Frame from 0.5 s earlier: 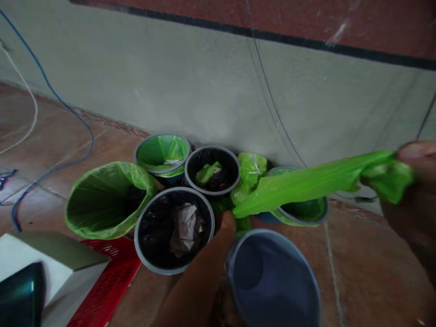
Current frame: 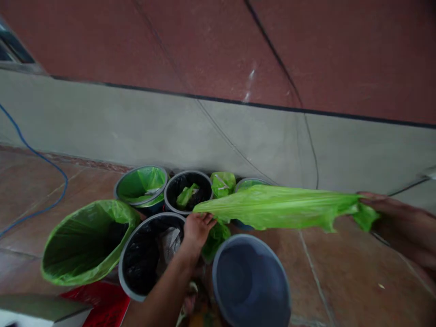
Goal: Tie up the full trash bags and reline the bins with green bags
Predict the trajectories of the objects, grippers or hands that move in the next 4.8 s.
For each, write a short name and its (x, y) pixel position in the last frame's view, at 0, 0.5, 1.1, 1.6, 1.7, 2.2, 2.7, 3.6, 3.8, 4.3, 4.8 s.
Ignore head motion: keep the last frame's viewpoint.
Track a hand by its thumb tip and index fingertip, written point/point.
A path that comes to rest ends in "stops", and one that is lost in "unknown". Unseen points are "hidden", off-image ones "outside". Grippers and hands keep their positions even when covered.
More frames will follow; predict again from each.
empty green bin liner: (283, 207) (270, 219) outside outside outside outside (271, 325) outside outside outside outside
left hand: (204, 215)/(206, 216) (139, 232)/(136, 226) outside unknown

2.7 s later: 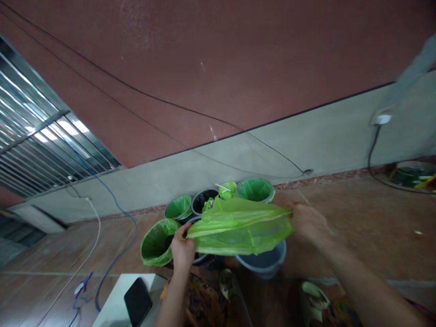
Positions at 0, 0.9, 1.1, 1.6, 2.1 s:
empty green bin liner: (240, 228) (251, 257) (247, 251) (239, 232) (259, 244)
left hand: (189, 239)/(190, 224) (199, 238)/(202, 225) (190, 235)/(193, 229) (196, 231)/(197, 224) (201, 225)/(205, 220)

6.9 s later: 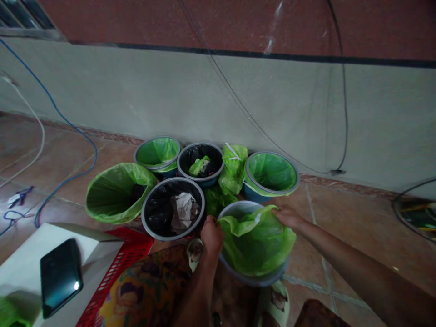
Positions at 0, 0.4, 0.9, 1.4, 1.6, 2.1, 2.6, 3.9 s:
empty green bin liner: (257, 241) (264, 246) (265, 247) (266, 249) (265, 245) (262, 243) (261, 241) (257, 240)
left hand: (217, 226)/(217, 223) (224, 227)/(224, 207) (261, 247)/(261, 230) (247, 211)/(244, 213) (239, 206)/(239, 207) (244, 205)/(245, 203) (240, 204)/(239, 198) (241, 210)/(245, 208)
right hand: (272, 209)/(272, 220) (284, 230)/(280, 222) (272, 226)/(270, 229) unknown

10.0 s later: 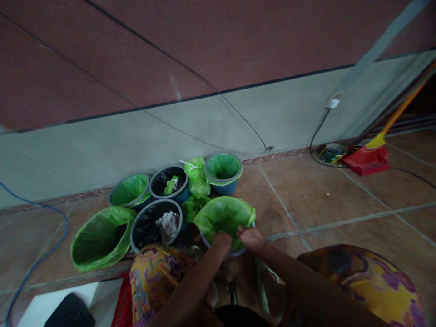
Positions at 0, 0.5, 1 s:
left hand: (228, 248)/(230, 247) (225, 250)/(227, 241) (229, 264)/(234, 263)

